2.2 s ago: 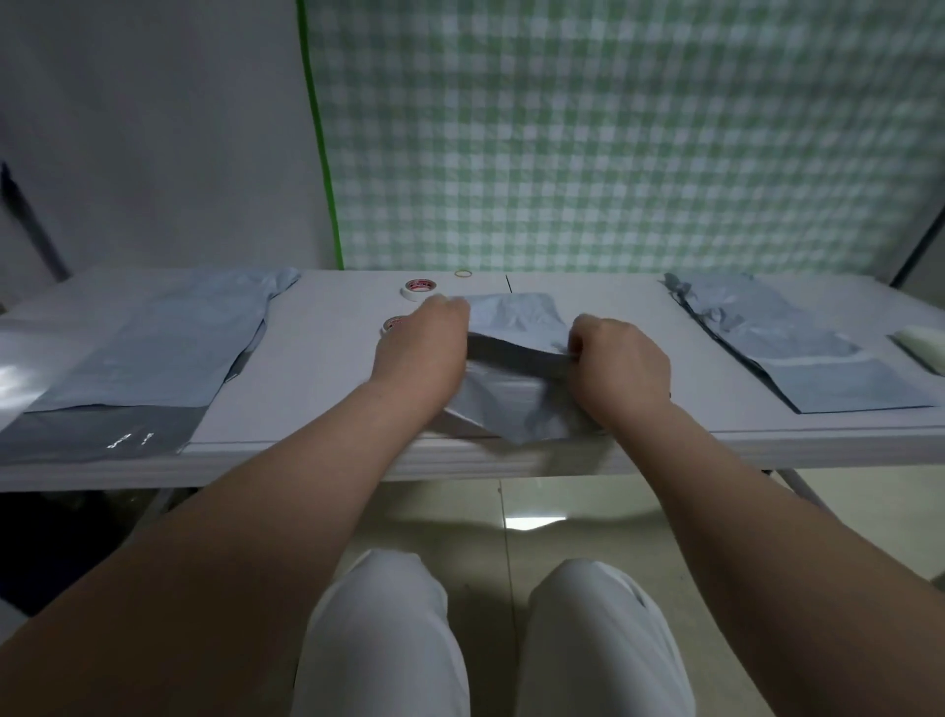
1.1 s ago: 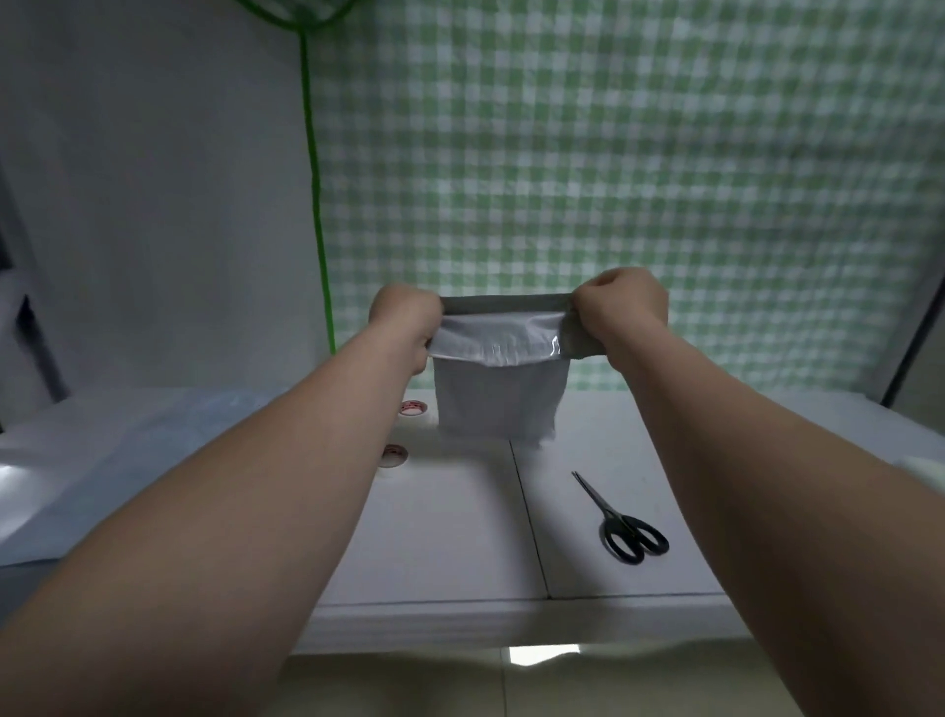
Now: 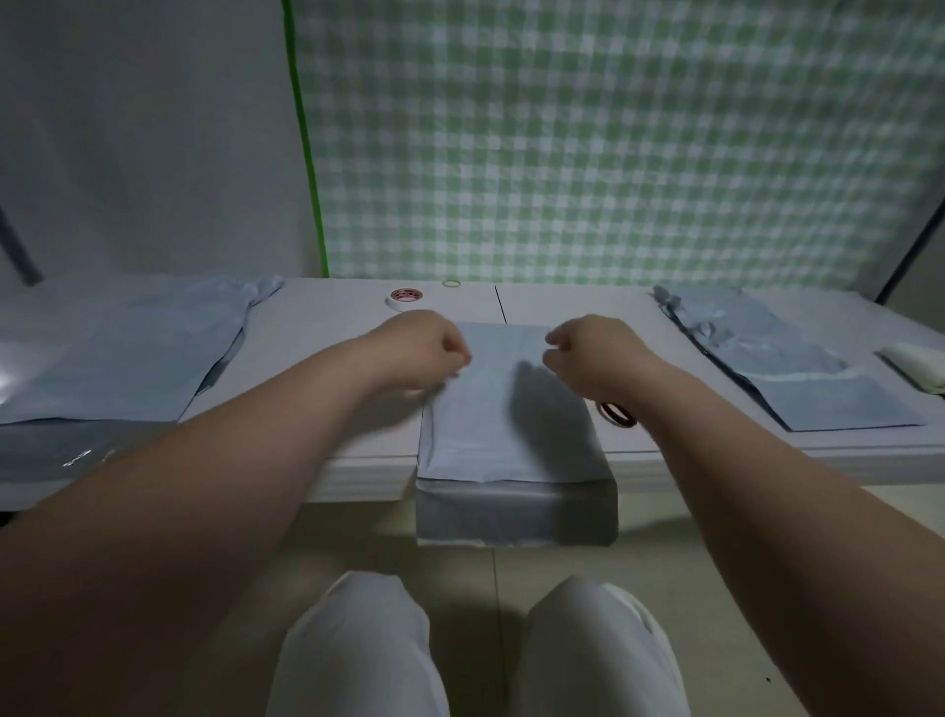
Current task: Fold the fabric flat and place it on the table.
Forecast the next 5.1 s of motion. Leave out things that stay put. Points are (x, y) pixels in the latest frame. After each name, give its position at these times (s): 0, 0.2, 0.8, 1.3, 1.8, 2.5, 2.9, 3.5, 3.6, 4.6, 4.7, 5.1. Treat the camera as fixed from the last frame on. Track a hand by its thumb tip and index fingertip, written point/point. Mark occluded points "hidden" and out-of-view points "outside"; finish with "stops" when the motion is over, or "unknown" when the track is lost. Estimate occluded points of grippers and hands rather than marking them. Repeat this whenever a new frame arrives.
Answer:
gray-blue plastic mailer bag: (511, 421) (507, 427) (506, 429) (508, 418) (511, 415) (505, 415) (508, 414) (505, 376) stops
left hand: (459, 358)/(467, 365) (493, 345)/(505, 319) (495, 358)/(500, 326) (498, 377)/(512, 350) (501, 398)/(509, 362) (441, 503)/(490, 426) (448, 471)/(479, 420) (430, 392)/(441, 395) (429, 382)/(443, 379) (434, 384)/(454, 375) (436, 383)/(455, 375) (428, 380)/(442, 361)
right hand: (549, 349)/(555, 348) (507, 355)/(503, 323) (501, 364)/(507, 325) (503, 376)/(499, 344) (519, 392)/(522, 357) (544, 479)/(537, 411) (585, 502)/(558, 425) (585, 387)/(588, 417) (582, 385)/(583, 413) (562, 390)/(568, 362) (561, 380)/(555, 368) (572, 375)/(557, 369)

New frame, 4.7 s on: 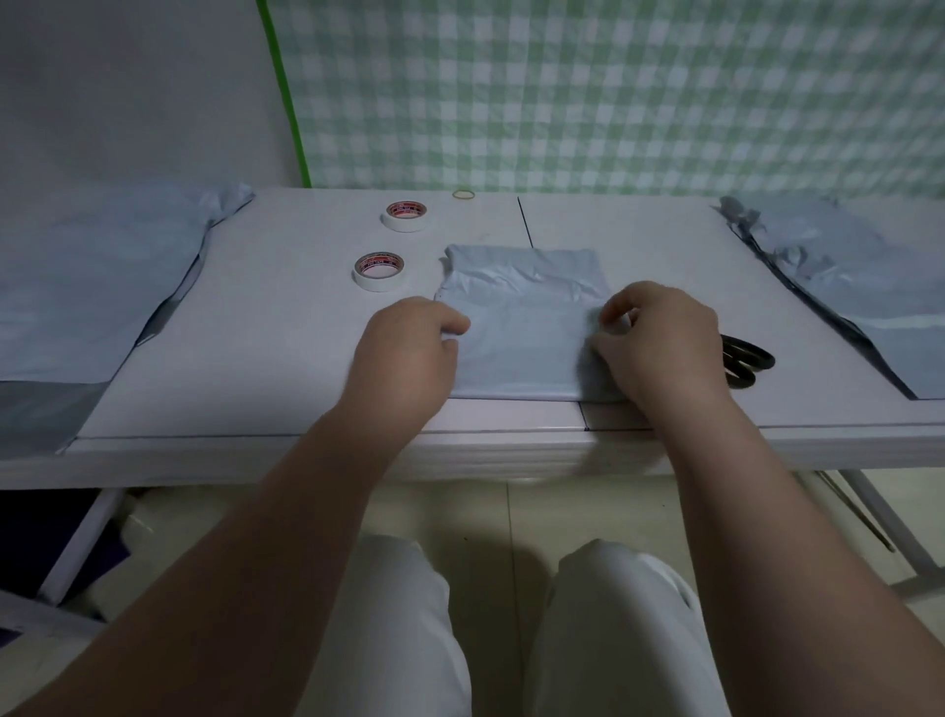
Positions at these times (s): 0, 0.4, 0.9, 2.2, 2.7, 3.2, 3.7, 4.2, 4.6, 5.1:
left hand: (443, 332)/(468, 321) (432, 328)/(451, 301) (437, 360)/(441, 341) (506, 387)/(504, 347) (519, 393)/(512, 349) (526, 399)/(500, 351) (531, 390)/(514, 320) (533, 386)/(516, 320) (531, 384)/(513, 321) (550, 468)/(551, 442)
right hand: (608, 327)/(600, 312) (623, 322)/(601, 313) (623, 340)/(604, 323) (638, 347)/(610, 331) (577, 354)/(566, 337) (573, 385)/(565, 356) (661, 413)/(637, 375) (533, 484)/(552, 405) (563, 486)/(576, 408) (557, 463)/(581, 405)

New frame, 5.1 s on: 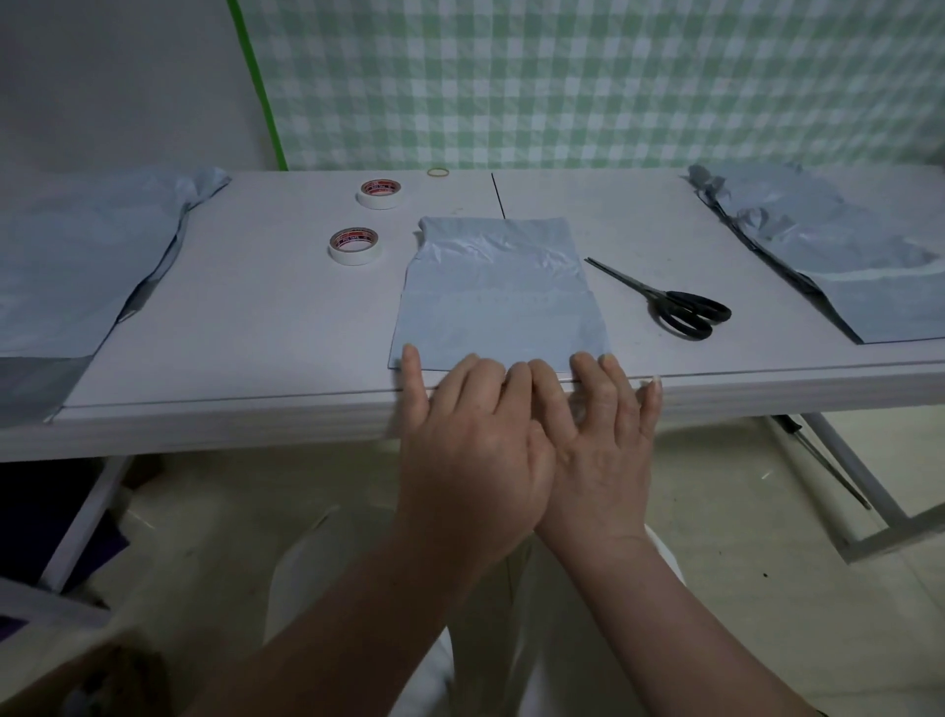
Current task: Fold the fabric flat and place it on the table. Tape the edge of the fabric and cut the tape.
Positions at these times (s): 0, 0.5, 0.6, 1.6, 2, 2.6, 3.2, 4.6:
gray-blue plastic mailer bag: (499, 293) (498, 295) (497, 296) (496, 297) (497, 296) (491, 291) (488, 260) (488, 260)
white tape roll with red core: (354, 245) (354, 245) (354, 245) (354, 245) (354, 245) (354, 245) (354, 245) (519, 311)
left hand: (517, 416)/(520, 395) (465, 411)/(457, 389) (447, 412)/(441, 392) (436, 418)/(420, 393) (398, 400)/(376, 395) (450, 343)/(446, 290) (366, 271)/(366, 290) (526, 300)/(535, 267)
right hand: (528, 416)/(547, 360) (530, 431)/(543, 360) (532, 433)/(545, 361) (557, 444)/(578, 372) (556, 435)/(593, 386) (542, 337)/(537, 331) (620, 354)/(570, 281) (522, 295)/(515, 302)

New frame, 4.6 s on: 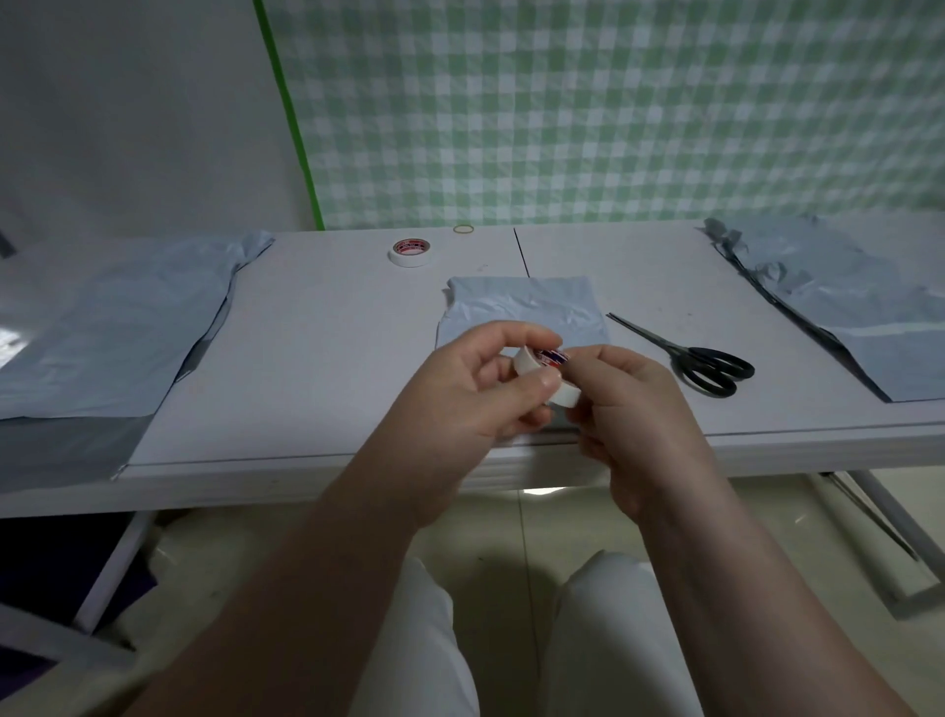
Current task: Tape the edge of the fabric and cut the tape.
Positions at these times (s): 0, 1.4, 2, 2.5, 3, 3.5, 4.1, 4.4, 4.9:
white tape roll with red core: (546, 374) (519, 393) (550, 380) (564, 384) (557, 357) (523, 247) (525, 299) (527, 314) (511, 319)
left hand: (555, 372)/(564, 342) (505, 343)/(520, 382) (513, 359)/(525, 349) (516, 363)/(519, 375) (495, 348)/(508, 369) (472, 238)/(472, 255) (459, 308)/(462, 314) (452, 318)/(458, 328) (438, 325)/(437, 338)
right hand: (551, 362)/(544, 369) (554, 394)/(551, 422) (531, 390)/(536, 404) (525, 392)/(545, 398) (533, 356)/(537, 383) (510, 205)/(492, 258) (491, 282)/(506, 287) (490, 306)/(514, 307) (475, 316)/(494, 318)

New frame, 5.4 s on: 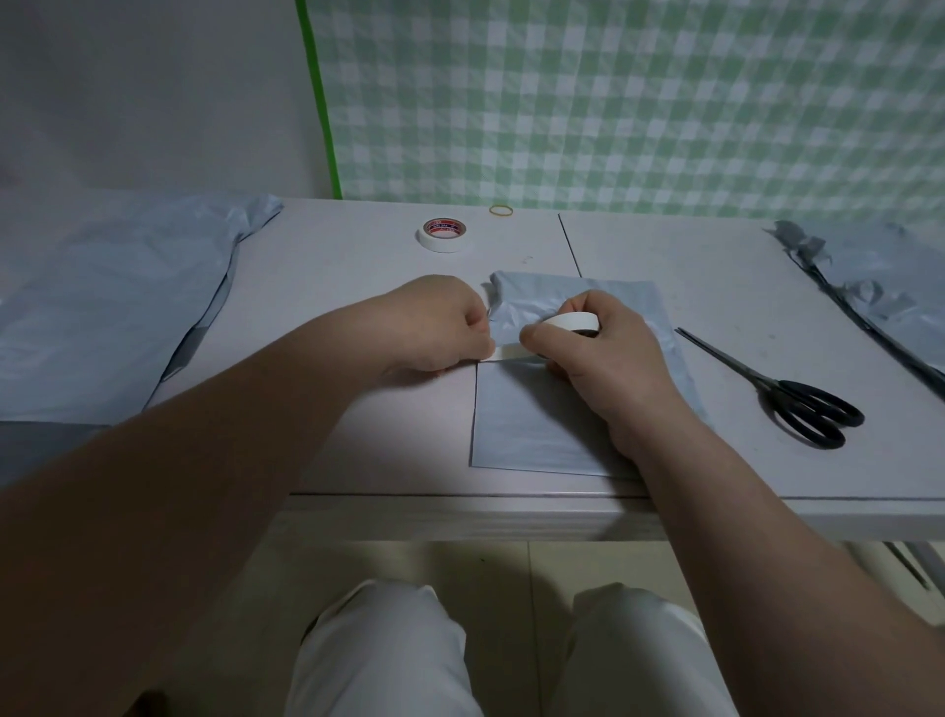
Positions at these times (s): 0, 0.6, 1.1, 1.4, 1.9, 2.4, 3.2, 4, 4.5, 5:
white tape roll with red core: (567, 330) (559, 331) (558, 331) (560, 330) (556, 333) (549, 337) (583, 338) (577, 343) (578, 341) (583, 336)
left hand: (489, 342)/(479, 356) (492, 338)/(468, 343) (475, 333)/(486, 326) (529, 398)/(510, 335) (537, 407)/(504, 335) (551, 406)/(510, 333) (558, 403)/(512, 332) (564, 395)/(530, 341) (574, 399)/(547, 338) (589, 409)/(547, 338)
right hand: (524, 331)/(551, 332) (514, 339)/(541, 340) (514, 338)/(541, 339) (509, 333)/(545, 346) (571, 331)/(560, 320) (571, 329)/(559, 299) (626, 332)/(590, 279) (617, 342)/(586, 283) (613, 332)/(574, 272) (606, 333)/(580, 314)

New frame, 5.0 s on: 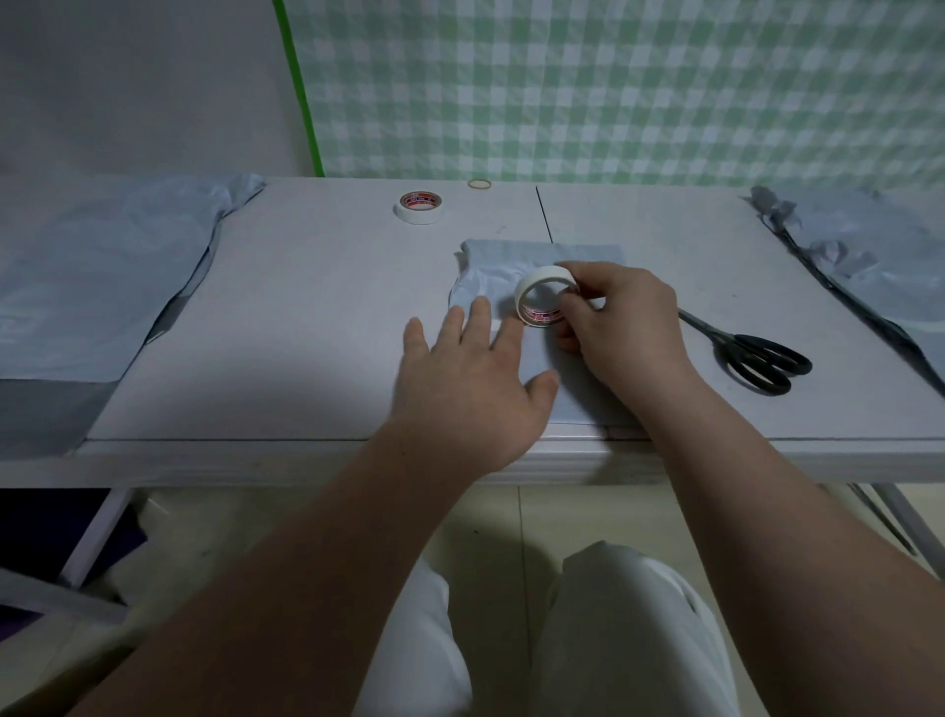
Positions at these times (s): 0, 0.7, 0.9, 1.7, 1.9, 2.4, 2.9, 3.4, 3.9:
white tape roll with red core: (545, 296) (573, 300) (566, 305) (573, 301) (568, 301) (600, 305) stops
left hand: (548, 363)/(513, 299) (552, 361)/(527, 298) (552, 360)/(541, 303) (572, 350)/(537, 291) (574, 357)/(537, 297) (579, 360)/(539, 299) (580, 357)/(559, 300) (580, 354)/(574, 307) (527, 346)/(492, 297)
right hand: (566, 292)/(542, 275) (612, 292)/(585, 272) (602, 293)/(580, 267) (607, 304)/(584, 240) (598, 304)/(582, 237) (635, 301)/(597, 245) (641, 300)/(607, 244) (634, 308)/(597, 255) (644, 309)/(603, 252)

